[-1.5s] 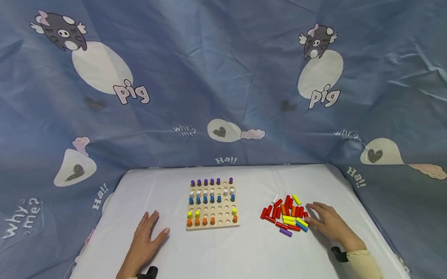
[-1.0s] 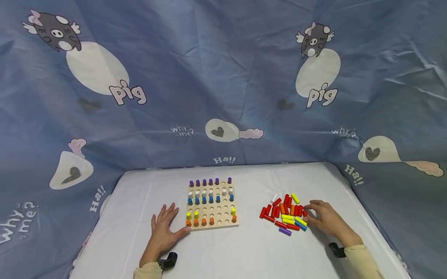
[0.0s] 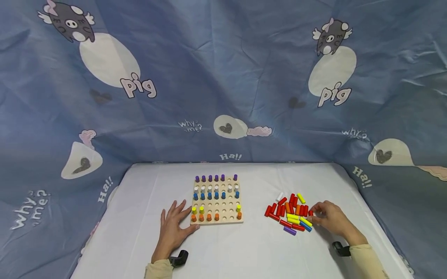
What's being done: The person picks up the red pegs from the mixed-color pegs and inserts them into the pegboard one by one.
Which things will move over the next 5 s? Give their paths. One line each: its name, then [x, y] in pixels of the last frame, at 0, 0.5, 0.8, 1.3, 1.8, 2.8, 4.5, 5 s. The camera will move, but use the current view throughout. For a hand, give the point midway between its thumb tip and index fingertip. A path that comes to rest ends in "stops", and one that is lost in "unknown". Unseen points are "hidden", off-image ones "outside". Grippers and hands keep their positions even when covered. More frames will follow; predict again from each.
red peg: [311, 214] [315, 208] [301, 197] [261, 185] [215, 187] [198, 202] hidden [195, 203]
right hand: [305, 216] [308, 208] [296, 197] [255, 182] [210, 184] [192, 201] unknown

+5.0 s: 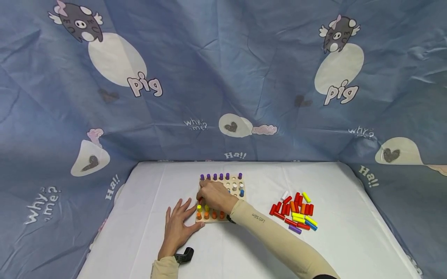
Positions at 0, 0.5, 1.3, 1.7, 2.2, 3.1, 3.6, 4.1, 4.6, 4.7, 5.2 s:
right hand: [194, 201] [196, 198] [249, 187] [287, 189] [311, 205] [307, 209] [308, 210] [309, 210] stops

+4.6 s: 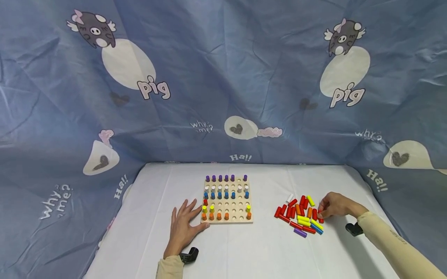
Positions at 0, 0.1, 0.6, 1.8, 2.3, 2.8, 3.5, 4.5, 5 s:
red peg: [321, 218] [321, 218] [323, 217] [257, 187] [226, 193] [218, 200] [214, 201] stops
right hand: [315, 215] [316, 215] [317, 213] [253, 184] [222, 192] [213, 199] [208, 201] stops

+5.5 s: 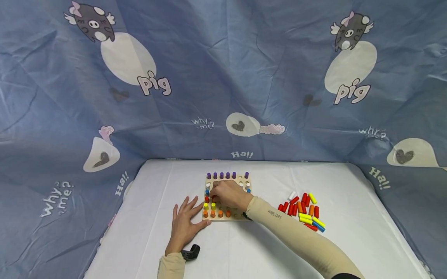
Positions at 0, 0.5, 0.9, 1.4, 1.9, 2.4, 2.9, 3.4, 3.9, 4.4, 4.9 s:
red peg: [316, 212] [316, 212] [316, 212] [316, 212] [316, 212] [316, 212] [316, 210] [318, 214] [320, 211] [308, 194] [285, 184]
right hand: [207, 199] [206, 198] [227, 191] [288, 191] [314, 209] [311, 212] [311, 212] [310, 210] [310, 207] [303, 194] [281, 184]

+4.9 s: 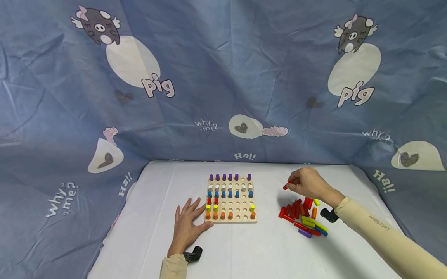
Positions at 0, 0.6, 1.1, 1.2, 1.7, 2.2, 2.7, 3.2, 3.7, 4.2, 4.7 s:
red peg: [287, 186] [252, 190] [237, 190] [237, 191] [231, 195] [225, 199] stops
right hand: [283, 186] [248, 189] [232, 190] [230, 190] [224, 193] [220, 199] [219, 200] [220, 200] [219, 201] [219, 199] [238, 190]

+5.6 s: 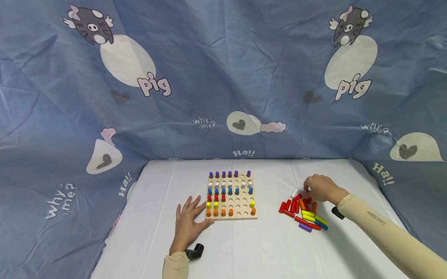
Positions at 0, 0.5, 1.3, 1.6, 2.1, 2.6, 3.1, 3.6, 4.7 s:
red peg: [309, 200] [305, 193] [300, 184] [291, 183] [264, 181] [239, 188] [234, 194] [231, 197] [230, 198]
right hand: [299, 195] [301, 196] [297, 187] [288, 184] [260, 178] [235, 187] [228, 194] [226, 197] [224, 199]

